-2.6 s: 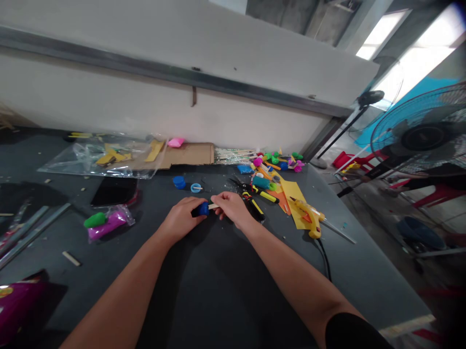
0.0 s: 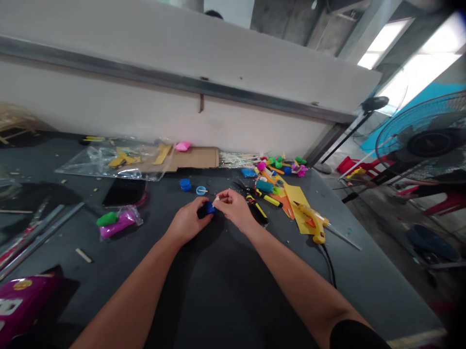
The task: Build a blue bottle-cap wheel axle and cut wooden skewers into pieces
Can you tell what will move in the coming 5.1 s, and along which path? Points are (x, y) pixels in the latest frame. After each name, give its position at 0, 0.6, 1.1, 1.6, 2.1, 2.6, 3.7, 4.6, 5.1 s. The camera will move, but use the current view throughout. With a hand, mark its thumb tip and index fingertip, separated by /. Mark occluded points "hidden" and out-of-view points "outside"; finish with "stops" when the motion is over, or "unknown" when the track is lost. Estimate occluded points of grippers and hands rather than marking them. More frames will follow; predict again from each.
yellow hot glue gun: (315, 221) (315, 221) (315, 221) (314, 220) (314, 219) (318, 213) (249, 206) stops
left hand: (210, 215)/(210, 202) (210, 214)/(211, 201) (210, 214)/(212, 206) (211, 214)/(213, 206) (212, 214)/(214, 206) (211, 214)/(208, 207) (213, 213)/(217, 188) stops
right hand: (215, 203)/(217, 198) (217, 214)/(216, 205) (218, 215)/(216, 207) (283, 204)/(284, 201) (314, 227)/(320, 232) (308, 222)/(306, 224) (242, 213)/(238, 222) (239, 212)/(239, 225) (240, 214)/(241, 226)

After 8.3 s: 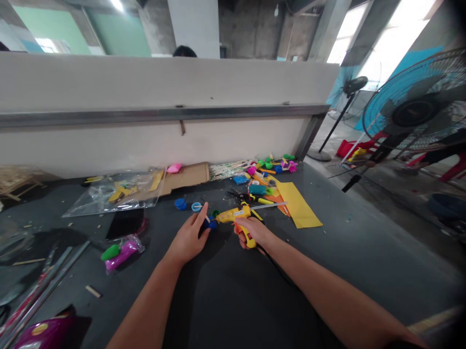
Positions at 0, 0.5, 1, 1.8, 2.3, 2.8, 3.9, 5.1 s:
yellow hot glue gun: (237, 214) (238, 214) (238, 215) (240, 215) (283, 196) hidden (311, 214) (311, 214)
right hand: (235, 218)/(236, 232) (236, 217)/(237, 232) (234, 219)/(236, 233) (237, 220)/(238, 234) (287, 200)/(280, 205) unknown

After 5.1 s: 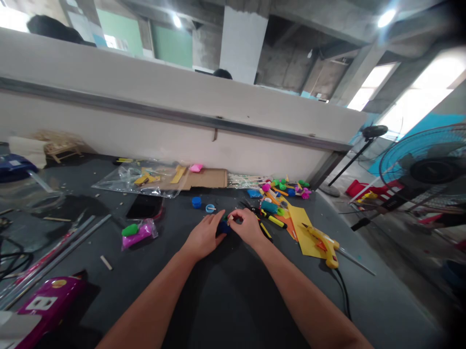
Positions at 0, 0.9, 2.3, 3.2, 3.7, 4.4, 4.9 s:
left hand: (223, 234)/(226, 212) (223, 234)/(226, 211) (225, 234)/(226, 210) (228, 236)/(222, 227) stops

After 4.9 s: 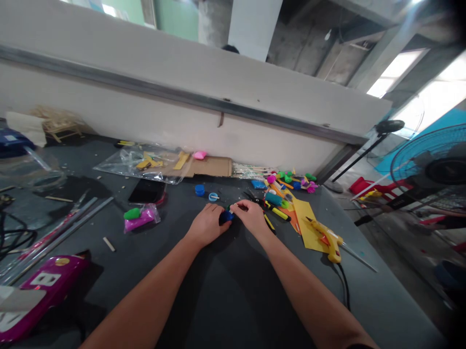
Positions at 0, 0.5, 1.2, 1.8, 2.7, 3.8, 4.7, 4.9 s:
left hand: (228, 222)/(225, 215) (225, 217)/(224, 208) (215, 209)/(220, 200) (219, 215)/(222, 204) (221, 214)/(224, 198) (226, 221)/(224, 216) stops
right hand: (233, 206)/(234, 209) (234, 210)/(232, 203) (224, 220)/(231, 213) (221, 221)/(229, 216) (229, 210)/(229, 211) (231, 208)/(235, 215) stops

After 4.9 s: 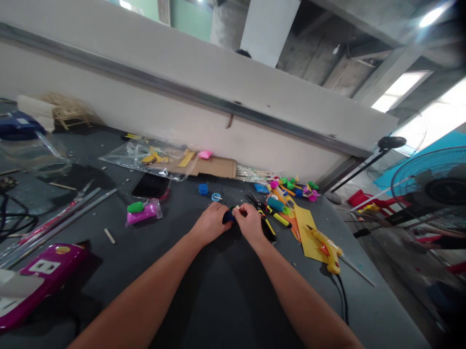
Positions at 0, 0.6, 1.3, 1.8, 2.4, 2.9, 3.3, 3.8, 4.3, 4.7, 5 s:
blue bottle cap: (229, 216) (229, 217) (228, 217) (228, 216) (228, 217) (228, 217) (227, 214) (222, 208) stops
dark green bottle cap: hidden hidden (233, 210) (233, 209) (233, 209) (233, 209) (236, 209) (241, 208) (242, 213) stops
left hand: (229, 222)/(229, 216) (229, 222)/(230, 215) (228, 222)/(230, 215) (228, 222)/(229, 215) (228, 222)/(229, 215) (228, 222)/(230, 215) (226, 220)/(230, 212) (222, 213)/(224, 201) stops
right hand: (236, 209)/(239, 215) (236, 209)/(238, 216) (235, 210)/(238, 218) (236, 209)/(237, 217) (235, 209)/(236, 217) (235, 210)/(236, 217) (233, 210)/(237, 217) (239, 213)/(238, 203) (236, 216)/(236, 207) stops

